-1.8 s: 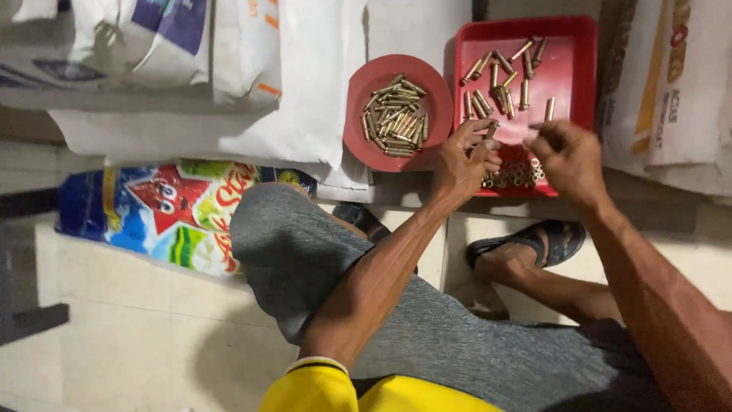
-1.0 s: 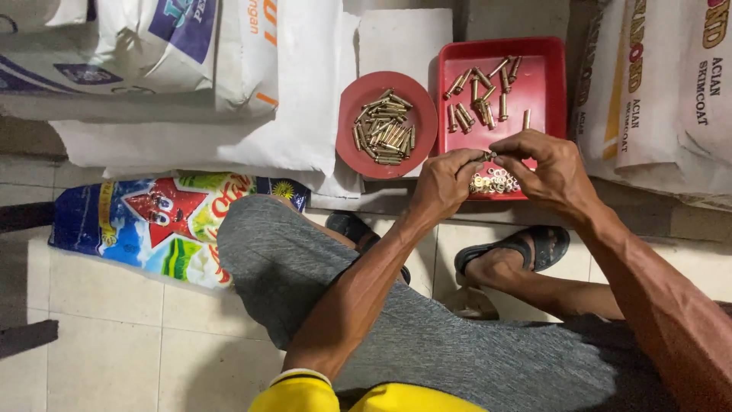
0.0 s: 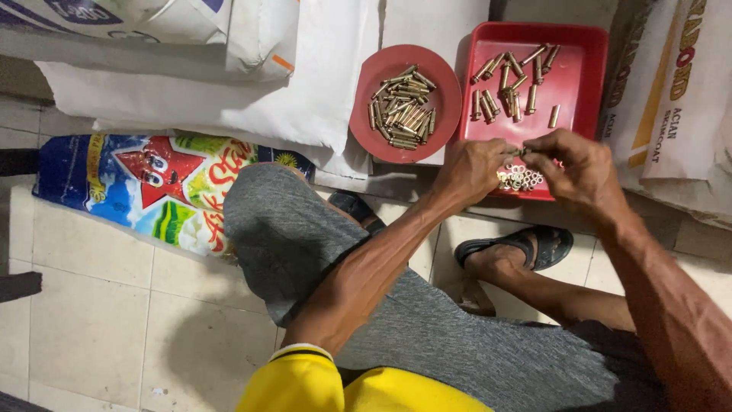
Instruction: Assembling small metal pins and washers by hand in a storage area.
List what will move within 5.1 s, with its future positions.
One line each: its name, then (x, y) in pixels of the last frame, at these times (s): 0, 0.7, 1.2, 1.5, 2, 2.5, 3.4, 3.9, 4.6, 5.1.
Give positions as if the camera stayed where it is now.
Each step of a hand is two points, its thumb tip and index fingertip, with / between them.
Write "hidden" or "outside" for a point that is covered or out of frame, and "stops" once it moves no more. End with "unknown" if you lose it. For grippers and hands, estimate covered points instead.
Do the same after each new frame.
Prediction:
brass metal pin: (514, 153) (522, 146) (513, 141) (548, 111) (558, 69) stops
brass metal pin: hidden hidden hidden hidden hidden (487, 132) (508, 156) (508, 158) (482, 143) (478, 155)
left hand: (509, 158)/(513, 149) (519, 149)/(513, 154) (503, 145)/(518, 130) (435, 129)/(424, 118) (416, 135)/(412, 125) (492, 148)/(490, 134) (510, 167)/(516, 155) (515, 168)/(516, 168) (491, 150)/(491, 144) (481, 160)/(483, 151)
right hand: (531, 156)/(530, 153) (544, 137)/(551, 182) (523, 135)/(522, 144) (574, 107)/(566, 121) (505, 179)/(502, 167) (538, 128)/(549, 123) (531, 152)/(541, 147) (518, 159)/(529, 139) (513, 187)/(514, 180) (504, 176)/(504, 168)

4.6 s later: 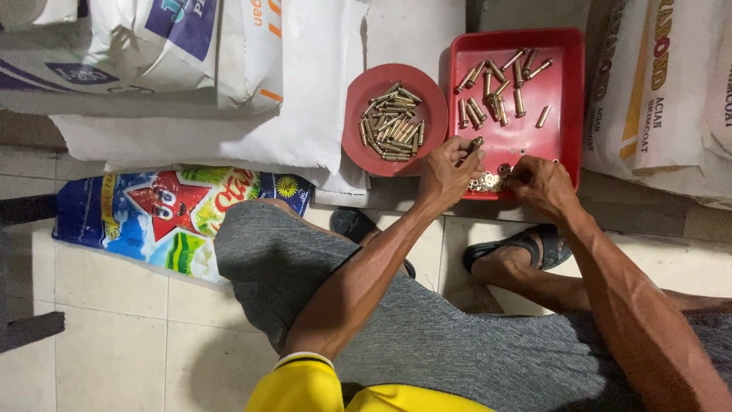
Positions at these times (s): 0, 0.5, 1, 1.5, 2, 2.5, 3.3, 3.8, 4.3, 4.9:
brass metal pin: (472, 147) (470, 158) (483, 160) (486, 163) (490, 165) (492, 162) (473, 153) (518, 123) (527, 125) (527, 125)
left hand: (480, 152)/(480, 147) (473, 163)/(474, 154) (482, 167)/(486, 159) (482, 169)/(489, 163) (482, 174)/(481, 179) (483, 171)/(480, 179) (469, 167)/(467, 144) (407, 150)/(416, 150) (411, 147)/(410, 151) (425, 145)/(421, 140)
right hand: (510, 186)/(511, 179) (499, 176)/(499, 168) (498, 157)/(493, 147) (499, 158)/(496, 155) (503, 161)/(505, 168) (514, 142)/(503, 181) (484, 147)/(485, 148) (519, 137)/(516, 135) (495, 182)/(491, 172) (495, 158)/(501, 155)

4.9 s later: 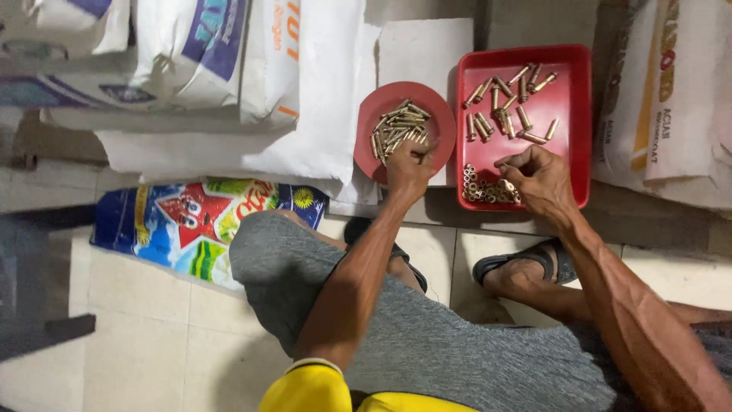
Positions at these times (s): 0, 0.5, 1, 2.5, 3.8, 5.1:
brass metal pin: (426, 153) (488, 163) (478, 166) (478, 170) (492, 186) (485, 172)
left hand: (431, 157)/(427, 152) (482, 173)/(489, 160) (469, 174)/(479, 162) (482, 176)/(482, 164) (485, 188)/(492, 188) (477, 177)/(481, 179)
right hand: (498, 168)/(504, 165) (503, 163)/(513, 162) (481, 171)/(488, 154) (495, 169)/(496, 158) (498, 184)/(503, 179) (503, 165)/(504, 173)

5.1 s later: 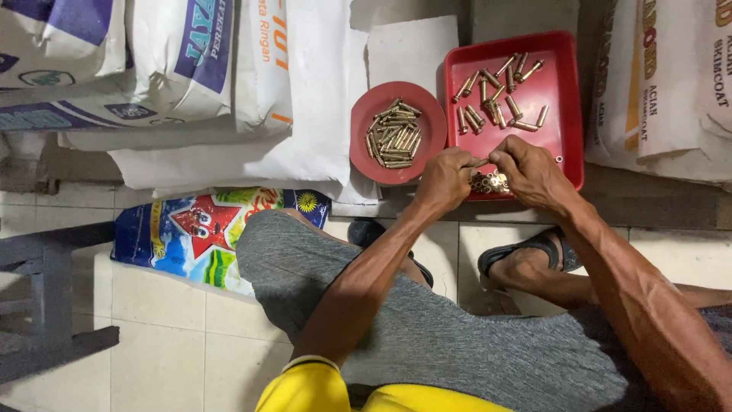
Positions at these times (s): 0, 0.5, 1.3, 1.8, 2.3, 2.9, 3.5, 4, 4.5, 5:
brass metal pin: (480, 164) (486, 162) (490, 165) (507, 129) (515, 116) stops
brass metal pin: hidden hidden hidden hidden hidden hidden (451, 165) (440, 177) (445, 171) (455, 168)
left hand: (472, 168)/(476, 171) (480, 168)/(483, 170) (476, 165)/(480, 172) (397, 151)/(411, 141) (402, 155)/(403, 146) (411, 137)/(402, 122) (461, 176)/(450, 163) (448, 180)/(444, 179) (451, 177)/(449, 173) (463, 176)/(463, 166)
right hand: (496, 155)/(498, 163) (498, 162)/(498, 159) (495, 150)/(503, 176) (512, 129)/(509, 123) (495, 149)/(492, 143) (496, 157)/(491, 150) (470, 170)/(467, 165) (477, 187)/(477, 170) (472, 179)/(472, 167) (454, 166)/(460, 158)

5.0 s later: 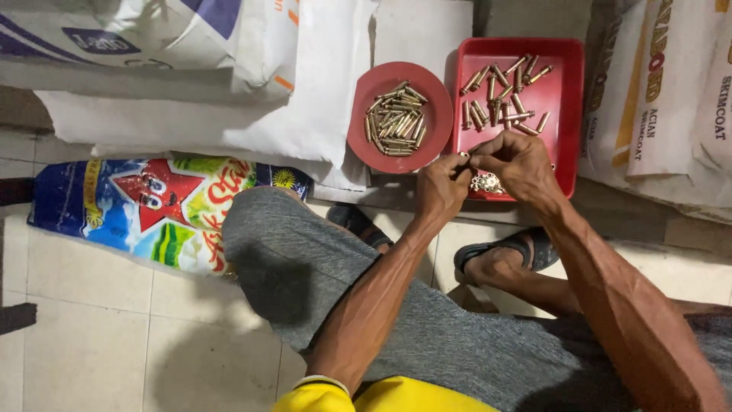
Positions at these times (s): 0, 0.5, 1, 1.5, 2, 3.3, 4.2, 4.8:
brass metal pin: (467, 164) (459, 150) (462, 163) (475, 167) (484, 168) (492, 134) hidden hidden
left hand: (471, 173)/(472, 162) (457, 159)/(457, 150) (468, 176)/(468, 165) (475, 175)/(478, 165) (476, 174)/(483, 169) (487, 145)/(494, 139) (388, 156)/(394, 142) (418, 147)/(409, 137)
right hand: (470, 162)/(477, 154) (490, 151)/(490, 138) (487, 183)/(487, 176) (487, 161)/(490, 151) (489, 164)/(494, 163) (531, 128)/(517, 162) (506, 177)/(498, 174) (491, 185)/(478, 182)

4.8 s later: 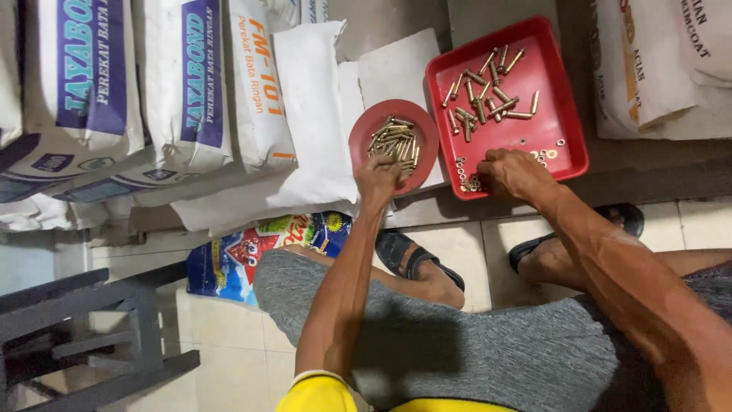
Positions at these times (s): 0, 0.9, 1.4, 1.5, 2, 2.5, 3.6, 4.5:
left hand: (401, 164)/(395, 158) (471, 183)/(465, 172) (465, 176)/(458, 170) (464, 178)/(458, 172) (463, 183)/(458, 172) (470, 188)/(471, 180) (469, 185)/(472, 178) (411, 162)/(411, 162)
right hand: (493, 176)/(482, 177) (469, 161)/(469, 163) (482, 157)/(480, 156) (485, 173)/(486, 169) (466, 160)/(462, 152) (478, 175)/(476, 172) (488, 147)/(504, 175) (494, 157)/(494, 164)

